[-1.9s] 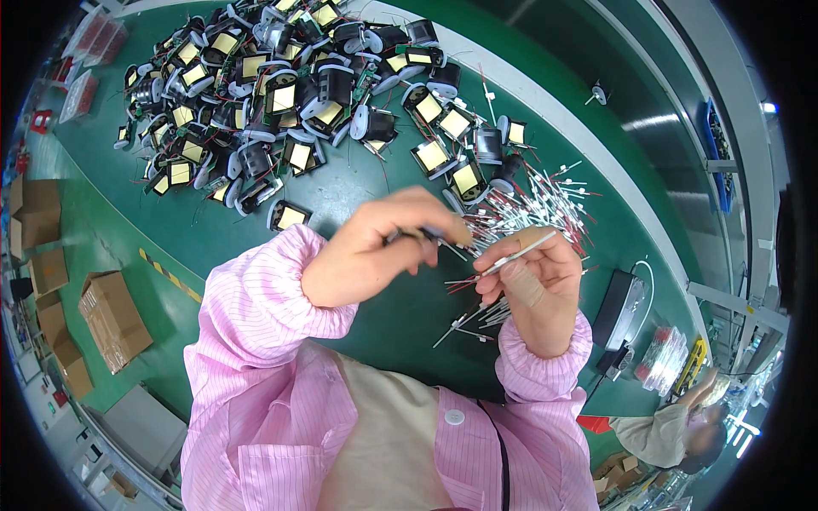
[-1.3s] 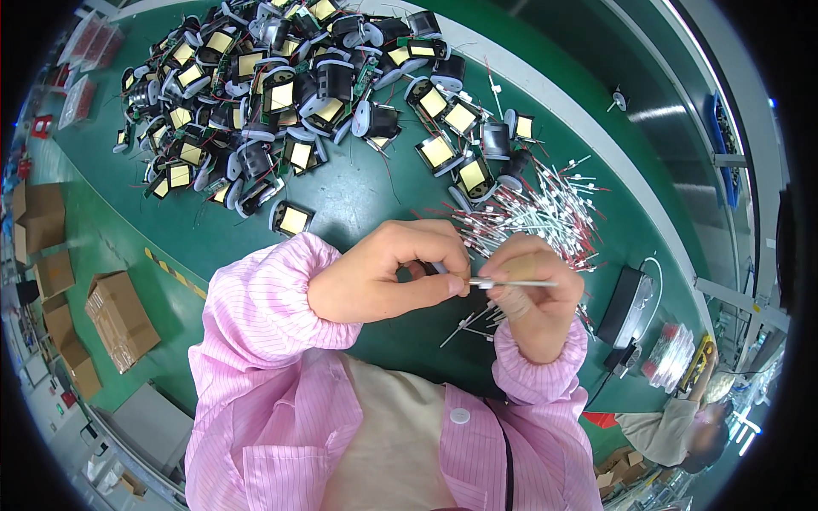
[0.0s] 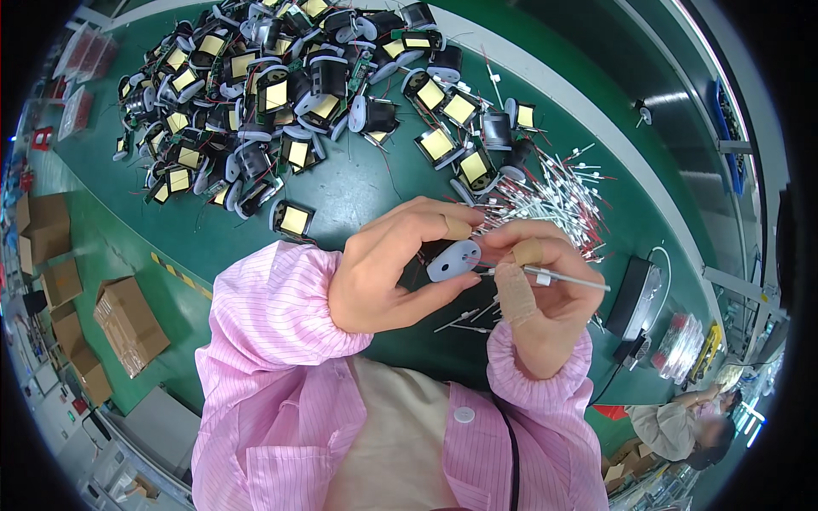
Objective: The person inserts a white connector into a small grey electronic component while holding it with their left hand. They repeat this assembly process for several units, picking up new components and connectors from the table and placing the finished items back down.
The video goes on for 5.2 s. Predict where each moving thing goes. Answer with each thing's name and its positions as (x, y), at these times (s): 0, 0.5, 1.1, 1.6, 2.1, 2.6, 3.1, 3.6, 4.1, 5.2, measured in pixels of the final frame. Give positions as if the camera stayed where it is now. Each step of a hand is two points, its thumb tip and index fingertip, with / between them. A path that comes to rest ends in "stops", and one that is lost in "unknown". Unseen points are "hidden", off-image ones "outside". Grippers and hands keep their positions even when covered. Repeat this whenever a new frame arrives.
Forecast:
black component with grey cap: (446, 258) (446, 268) (445, 266) (446, 267) (446, 267) (447, 269) (450, 264) (444, 271) (447, 260) (669, 131)
white connector with red wires: (544, 273) (547, 298) (538, 296) (534, 298) (526, 296) (523, 294) (513, 284) (502, 274) (482, 264) hidden
left hand: (464, 276)/(468, 229) (463, 288)/(467, 243) (464, 282)/(466, 242) (466, 285)/(467, 244) (457, 283)/(464, 241) (462, 283)/(471, 243) (462, 288)/(477, 231) (448, 305)/(465, 245) (444, 281)/(466, 242) (260, 221)/(246, 216)
right hand: (494, 272)/(500, 261) (490, 291)/(504, 275) (481, 283)/(497, 274) (485, 286)/(500, 276) (480, 283)/(498, 274) (486, 286)/(501, 274) (476, 273)/(491, 258) (486, 281)/(481, 259) (483, 274)/(489, 264) (572, 174)/(551, 165)

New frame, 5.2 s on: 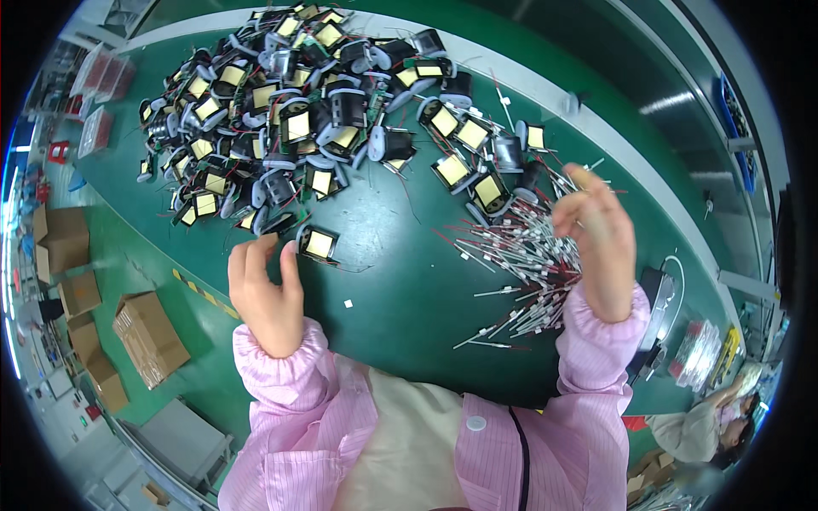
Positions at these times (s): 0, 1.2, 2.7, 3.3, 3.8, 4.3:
black component with grey cap: (318, 244) (413, 263) (417, 270) (437, 254) (453, 283) (455, 289)
white connector with red wires: hidden (468, 292) (523, 277) (535, 252) (532, 297) (526, 314)
left hand: (287, 245)/(273, 241) (445, 312)/(452, 282) (433, 283)/(450, 257) (442, 269)/(444, 225) (449, 286)/(451, 268) (443, 286)/(450, 268)
right hand: (581, 194)/(562, 185) (466, 296)/(472, 291) (474, 283)/(478, 271) (496, 263)/(498, 248) (477, 295)/(490, 284) (472, 302)/(485, 292)

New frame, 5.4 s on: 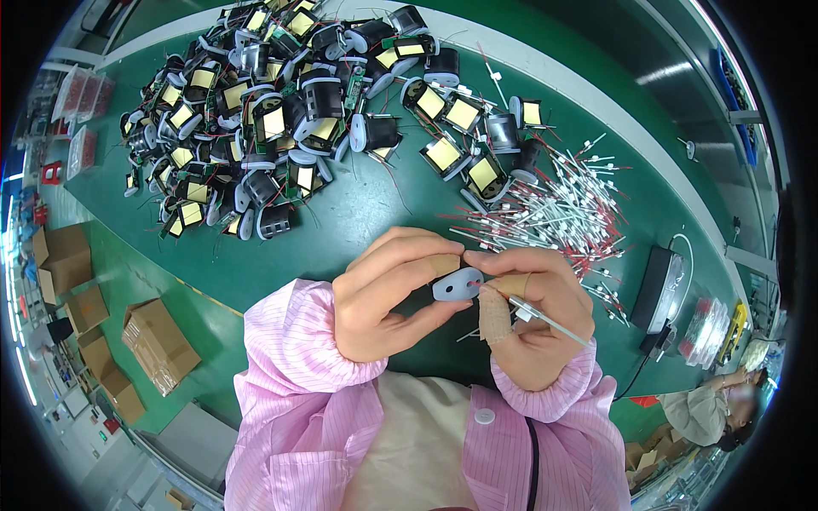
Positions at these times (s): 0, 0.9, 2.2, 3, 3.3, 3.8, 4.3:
black component with grey cap: (454, 284) (455, 288) (459, 292) stops
white connector with red wires: (530, 310) (528, 318) (531, 326) (531, 334) (529, 344) (523, 354) (532, 329)
right hand: (479, 291)/(491, 283) (479, 296)/(491, 288) (481, 299)/(495, 294) (478, 303)/(491, 296) (473, 312)/(486, 300) (469, 312)/(484, 303) (478, 303)/(490, 295)

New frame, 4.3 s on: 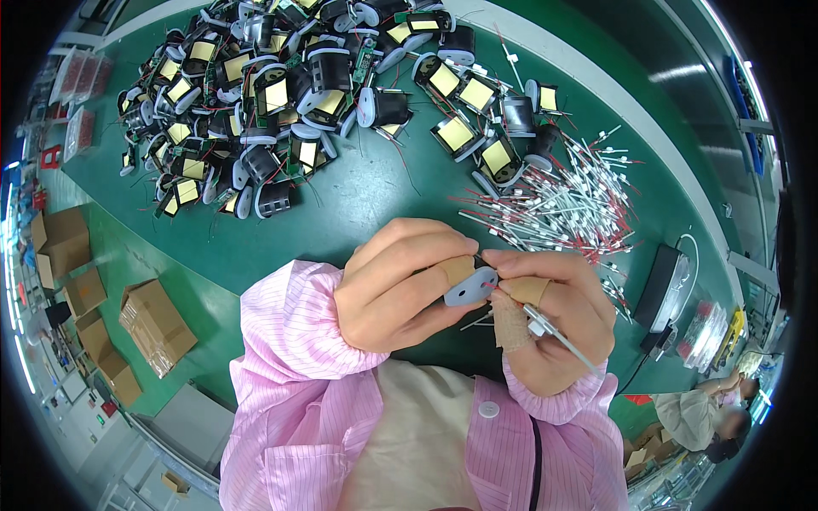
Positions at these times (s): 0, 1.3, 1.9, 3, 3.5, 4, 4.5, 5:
black component with grey cap: (469, 286) (470, 286) (462, 285) (450, 266) (454, 273) (560, 191) (625, 23) (625, 23)
white connector with red wires: (544, 323) (531, 331) (519, 299) (495, 272) (488, 274) (596, 220) outside outside
black component with grey cap: (272, 198) (272, 198) (272, 198) (272, 198) (272, 198) (273, 204) (274, 209) (359, 320)
left hand: (469, 292)/(469, 263) (474, 295)/(471, 259) (473, 291)/(482, 253) (453, 292)/(469, 250) (456, 294)/(462, 256) (339, 217)/(333, 174) (251, 220)/(260, 192) (374, 289)/(389, 273)
right hand: (489, 293)/(504, 285) (483, 293)/(499, 285) (498, 295)/(512, 276) (492, 287)/(500, 272) (489, 291)/(493, 274) (599, 207)/(581, 215) (522, 282)/(518, 270) (508, 304)/(497, 287)

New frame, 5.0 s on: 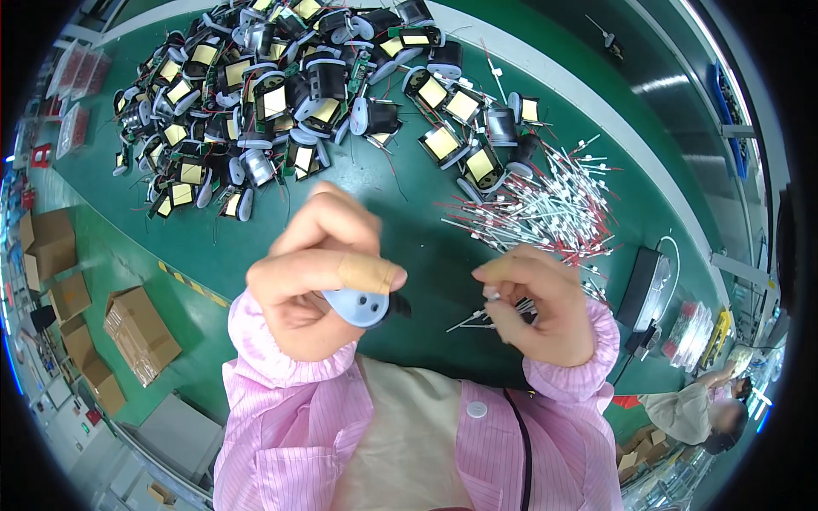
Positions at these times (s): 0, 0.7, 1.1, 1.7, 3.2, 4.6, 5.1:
black component with grey cap: (362, 304) (435, 249) (418, 251) (439, 260) (450, 286) stops
white connector with red wires: (493, 295) (501, 283) (519, 275) (547, 255) (532, 313) (528, 302) (532, 296)
left hand: (371, 283)/(388, 264) (460, 285)/(464, 276) (437, 293)/(449, 285) (448, 279)/(454, 213) (451, 303)/(476, 261) (461, 295)/(485, 256) (461, 299)/(484, 254)
right hand: (495, 305)/(484, 287) (485, 288)/(490, 276) (487, 288)/(493, 272) (490, 263)/(500, 252) (477, 300)/(490, 288) (475, 293)/(487, 281) (477, 295)/(488, 281)

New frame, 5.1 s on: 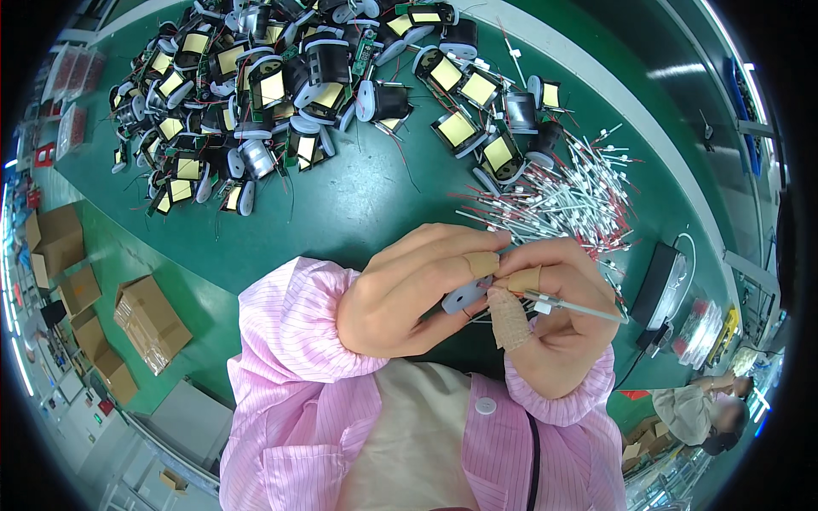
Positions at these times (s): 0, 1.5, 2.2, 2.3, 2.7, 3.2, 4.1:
black component with grey cap: (464, 295) (463, 293) (457, 292) (457, 293) (456, 290) (457, 289) (453, 277)
white connector with red wires: (550, 301) (545, 315) (540, 311) (540, 314) (530, 319) (522, 328) (518, 311)
left hand: (474, 300)/(500, 256) (474, 298)/(496, 258) (472, 304)/(498, 258) (472, 304)/(495, 257) (471, 301)/(494, 245) (462, 297)/(490, 241) (460, 288)/(489, 231)
right hand: (491, 299)/(504, 285) (488, 295)/(505, 282) (491, 294)/(502, 286) (488, 293)/(502, 284) (489, 287)/(509, 287) (484, 299)/(505, 290) (482, 318)/(504, 271)

